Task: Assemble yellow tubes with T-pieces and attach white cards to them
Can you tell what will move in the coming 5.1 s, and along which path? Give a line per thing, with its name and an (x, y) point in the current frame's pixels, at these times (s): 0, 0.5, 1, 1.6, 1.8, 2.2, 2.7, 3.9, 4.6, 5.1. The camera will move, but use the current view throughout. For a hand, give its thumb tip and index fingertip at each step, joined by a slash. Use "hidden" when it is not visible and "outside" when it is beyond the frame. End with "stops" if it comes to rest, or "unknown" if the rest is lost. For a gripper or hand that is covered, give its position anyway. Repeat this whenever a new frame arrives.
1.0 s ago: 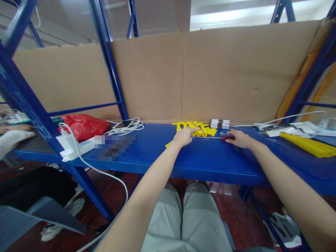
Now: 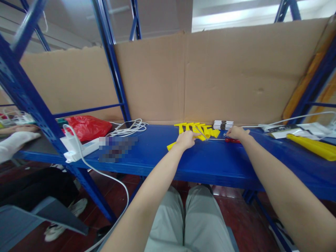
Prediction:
right hand: (224, 134)/(225, 136) (224, 135)/(226, 135) (216, 128)/(217, 131) (199, 132)/(203, 134) (199, 133)/(202, 135) (199, 133)/(203, 133) (200, 133)/(203, 134) (201, 133)/(203, 136) (200, 133)/(203, 136) (203, 130)/(205, 127)

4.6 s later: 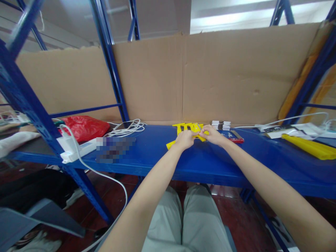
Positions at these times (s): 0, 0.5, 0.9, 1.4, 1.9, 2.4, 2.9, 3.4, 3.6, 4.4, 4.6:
yellow T-shaped scraper handle: (184, 139) (184, 139) (185, 139) (186, 139) (187, 138) (186, 137) (186, 137) (186, 137) (186, 137) (191, 143) (190, 143)
right hand: (198, 133)/(201, 136) (200, 130)/(203, 128) (201, 132)/(202, 126) (202, 131)/(204, 126) (203, 129)/(203, 126) (232, 129)/(229, 130) (233, 132)/(235, 134) (228, 135)/(230, 136) (227, 136)/(230, 135) (215, 122)/(216, 124) (208, 121)/(209, 123)

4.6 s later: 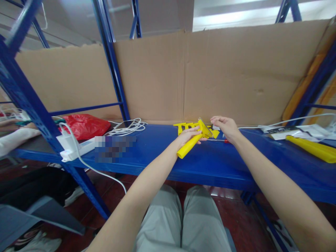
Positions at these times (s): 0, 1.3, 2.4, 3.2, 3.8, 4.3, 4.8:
right hand: (210, 121)/(211, 123) (202, 127)/(205, 128) (201, 127)/(205, 127) (204, 129)/(205, 128) stops

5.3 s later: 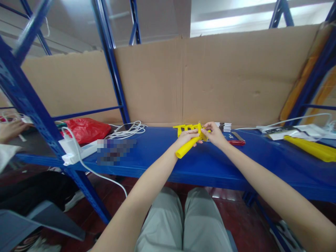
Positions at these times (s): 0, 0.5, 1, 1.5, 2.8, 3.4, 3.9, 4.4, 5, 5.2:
yellow T-shaped scraper handle: (190, 143) (191, 144) (177, 147) (175, 149) (179, 150) (183, 142) (176, 143) stops
red-handled screwdriver: (233, 143) (233, 143) (233, 143) (233, 143) (233, 143) (233, 143) (233, 143) (224, 142) (223, 130) (222, 130)
left hand: (199, 135)/(201, 129) (200, 135)/(201, 129) (187, 136)/(190, 129) (188, 138)/(190, 131) (191, 139)/(191, 133) (196, 134)/(199, 127) (183, 132)/(182, 126) (184, 131)/(182, 126) (184, 133)/(184, 127) (185, 133)/(185, 127)
right hand: (200, 129)/(204, 128) (202, 130)/(203, 131) (199, 127)/(201, 130) (196, 128)/(197, 130) (191, 133)/(193, 131) (196, 127)/(195, 128) (221, 134)/(221, 134) (224, 145)/(223, 143) (222, 134)/(224, 132) (220, 134)/(223, 132)

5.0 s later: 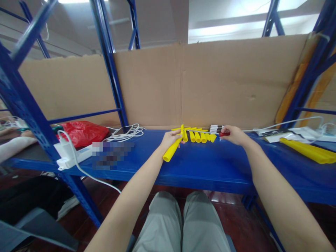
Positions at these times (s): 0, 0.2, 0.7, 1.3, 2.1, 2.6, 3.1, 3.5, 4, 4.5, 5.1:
red-handled screwdriver: (220, 134) (219, 134) (219, 135) (218, 134) (217, 134) (217, 134) (218, 135) (218, 134) (217, 135) (217, 135) (213, 137)
right hand: (220, 137)/(222, 135) (219, 137)/(221, 134) (220, 137)/(222, 135) (219, 137)/(221, 134) (219, 137)/(222, 134) (219, 138)/(221, 135) (218, 138)/(221, 135) (218, 137)/(221, 135) (219, 137)/(221, 135) (218, 138)/(221, 135) (213, 140)/(215, 139)

